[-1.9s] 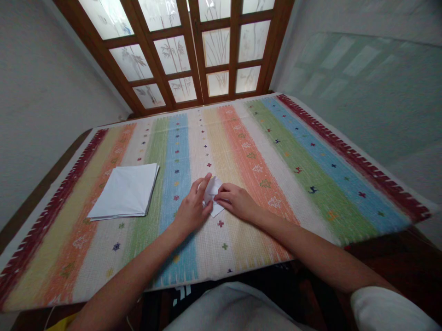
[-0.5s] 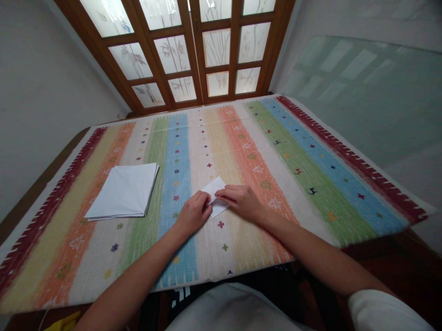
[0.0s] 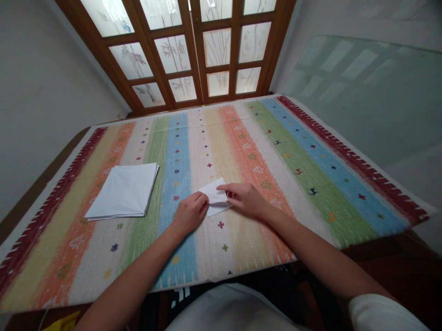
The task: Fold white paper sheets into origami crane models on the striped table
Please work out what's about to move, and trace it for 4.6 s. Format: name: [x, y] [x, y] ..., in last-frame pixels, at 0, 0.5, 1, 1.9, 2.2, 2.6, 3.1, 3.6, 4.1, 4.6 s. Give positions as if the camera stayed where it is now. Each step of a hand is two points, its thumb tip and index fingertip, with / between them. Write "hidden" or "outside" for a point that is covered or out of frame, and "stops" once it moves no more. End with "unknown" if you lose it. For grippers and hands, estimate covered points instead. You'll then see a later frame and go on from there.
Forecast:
folded white origami paper: [215, 196] [218, 206] [211, 204] [214, 201] stops
left hand: [205, 203]/[207, 205] [207, 203]/[206, 205] [202, 194]/[200, 197] [206, 198]/[215, 190] [206, 198]/[214, 195] [206, 198]/[211, 195] [206, 198]/[211, 195] [206, 196]/[212, 196] [206, 205]/[214, 204] [203, 203]/[213, 205]
right hand: [225, 197]/[216, 191] [227, 194]/[225, 196] [225, 206]/[215, 206] [231, 196]/[216, 194] [225, 197]/[209, 189] [225, 196]/[213, 190] [222, 194]/[214, 190] [219, 198]/[210, 188] [229, 196]/[218, 198] [223, 205]/[225, 207]

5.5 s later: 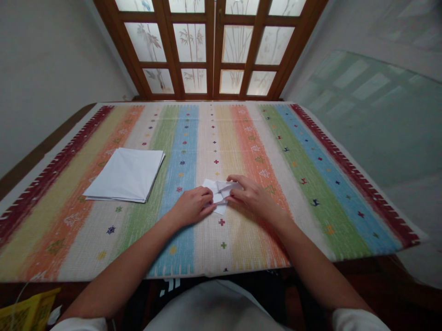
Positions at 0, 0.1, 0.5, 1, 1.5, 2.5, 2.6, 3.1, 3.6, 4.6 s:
left hand: [215, 206]/[211, 207] [214, 204]/[211, 207] [213, 201]/[210, 205] [212, 202]/[210, 204] [212, 200]/[214, 197] [210, 204]/[222, 201] [210, 204]/[222, 202] [213, 201]/[213, 202] [208, 200]/[213, 200] [202, 207]/[215, 195]
right hand: [227, 197]/[231, 199] [227, 196]/[230, 197] [228, 198]/[229, 195] [234, 192]/[233, 195] [231, 193]/[227, 183] [229, 190]/[228, 195] [229, 192]/[227, 194] [221, 204]/[219, 176] [223, 196]/[231, 162] [218, 200]/[215, 199]

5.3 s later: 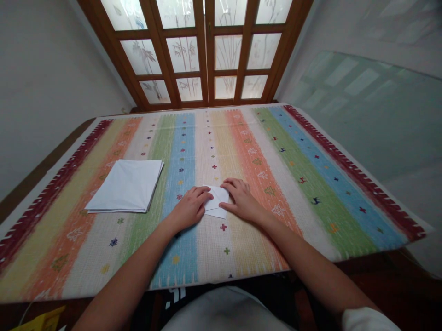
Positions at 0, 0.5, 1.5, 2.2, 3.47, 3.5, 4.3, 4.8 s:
left hand: [201, 206]/[213, 201] [213, 203]/[217, 194] [204, 201]/[202, 195] [202, 201]/[203, 195] [212, 207]/[219, 198] [212, 207]/[219, 197] [210, 204]/[212, 204] [217, 209]/[212, 203]
right hand: [221, 204]/[220, 190] [224, 196]/[226, 176] [223, 216]/[216, 216] [229, 211]/[219, 185] [226, 203]/[215, 193] [224, 206]/[213, 194] [226, 206]/[222, 189] [234, 200]/[225, 196]

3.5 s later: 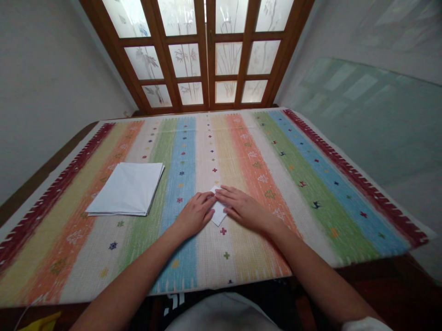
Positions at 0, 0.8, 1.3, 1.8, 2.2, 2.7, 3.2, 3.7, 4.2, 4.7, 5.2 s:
folded white origami paper: [218, 207] [218, 202] [218, 201] [217, 201] [216, 203] [216, 202] [214, 197] [214, 197] [215, 197] [218, 194] [219, 201]
left hand: [212, 210]/[219, 201] [210, 207]/[213, 207] [217, 213]/[212, 207] [211, 204]/[210, 206] [203, 209]/[212, 193] [212, 219]/[214, 190] [215, 208]/[213, 193] [210, 204]/[212, 194] [208, 209]/[214, 194] [210, 206]/[212, 199] [203, 205]/[211, 203]
right hand: [225, 209]/[213, 197] [227, 209]/[222, 192] [234, 203]/[225, 200] [224, 213]/[225, 191] [221, 206]/[223, 200] [214, 225]/[213, 210] [217, 209]/[214, 212] [216, 213]/[210, 200] [220, 206]/[219, 201] [223, 202]/[221, 201] [231, 198]/[234, 199]

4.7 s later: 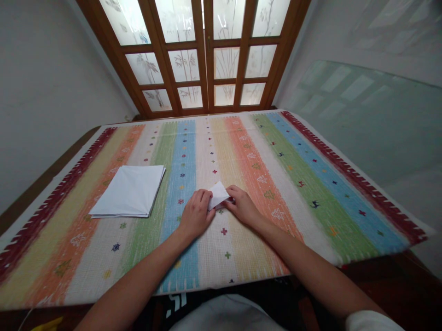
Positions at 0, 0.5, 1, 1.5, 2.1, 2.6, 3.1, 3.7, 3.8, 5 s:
folded white origami paper: [218, 195] [219, 202] [215, 207] [216, 205] [219, 204] [216, 204] [221, 199] stops
left hand: [210, 207]/[213, 200] [204, 206]/[211, 204] [203, 202]/[199, 205] [211, 207]/[214, 206] [212, 210]/[218, 206] [209, 211]/[217, 211] [210, 211]/[225, 208] [216, 214]/[216, 211] stops
right hand: [223, 203]/[222, 201] [231, 199]/[234, 199] [225, 206]/[223, 209] [224, 205]/[220, 211] [226, 208]/[215, 207] [219, 213]/[213, 215] [229, 200]/[221, 203] [230, 202]/[225, 197] [229, 202]/[226, 198] [223, 198]/[222, 197]

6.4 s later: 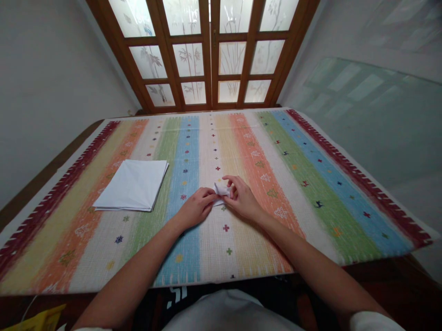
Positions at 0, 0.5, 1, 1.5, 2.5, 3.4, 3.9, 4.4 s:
folded white origami paper: [221, 191] [221, 193] [218, 193] [216, 194] [216, 196] [216, 198] [217, 200] [215, 202]
left hand: [212, 204]/[221, 200] [212, 204]/[220, 203] [213, 206]/[219, 202] [214, 200]/[211, 192] [209, 204]/[215, 199] [202, 203]/[211, 202] [203, 200]/[209, 201] [207, 201]/[210, 198]
right hand: [226, 197]/[221, 181] [230, 199]/[222, 189] [228, 200]/[222, 198] [223, 201]/[220, 202] [220, 204]/[219, 204] [220, 207]/[217, 197] [221, 204]/[218, 198] [226, 202]/[218, 203]

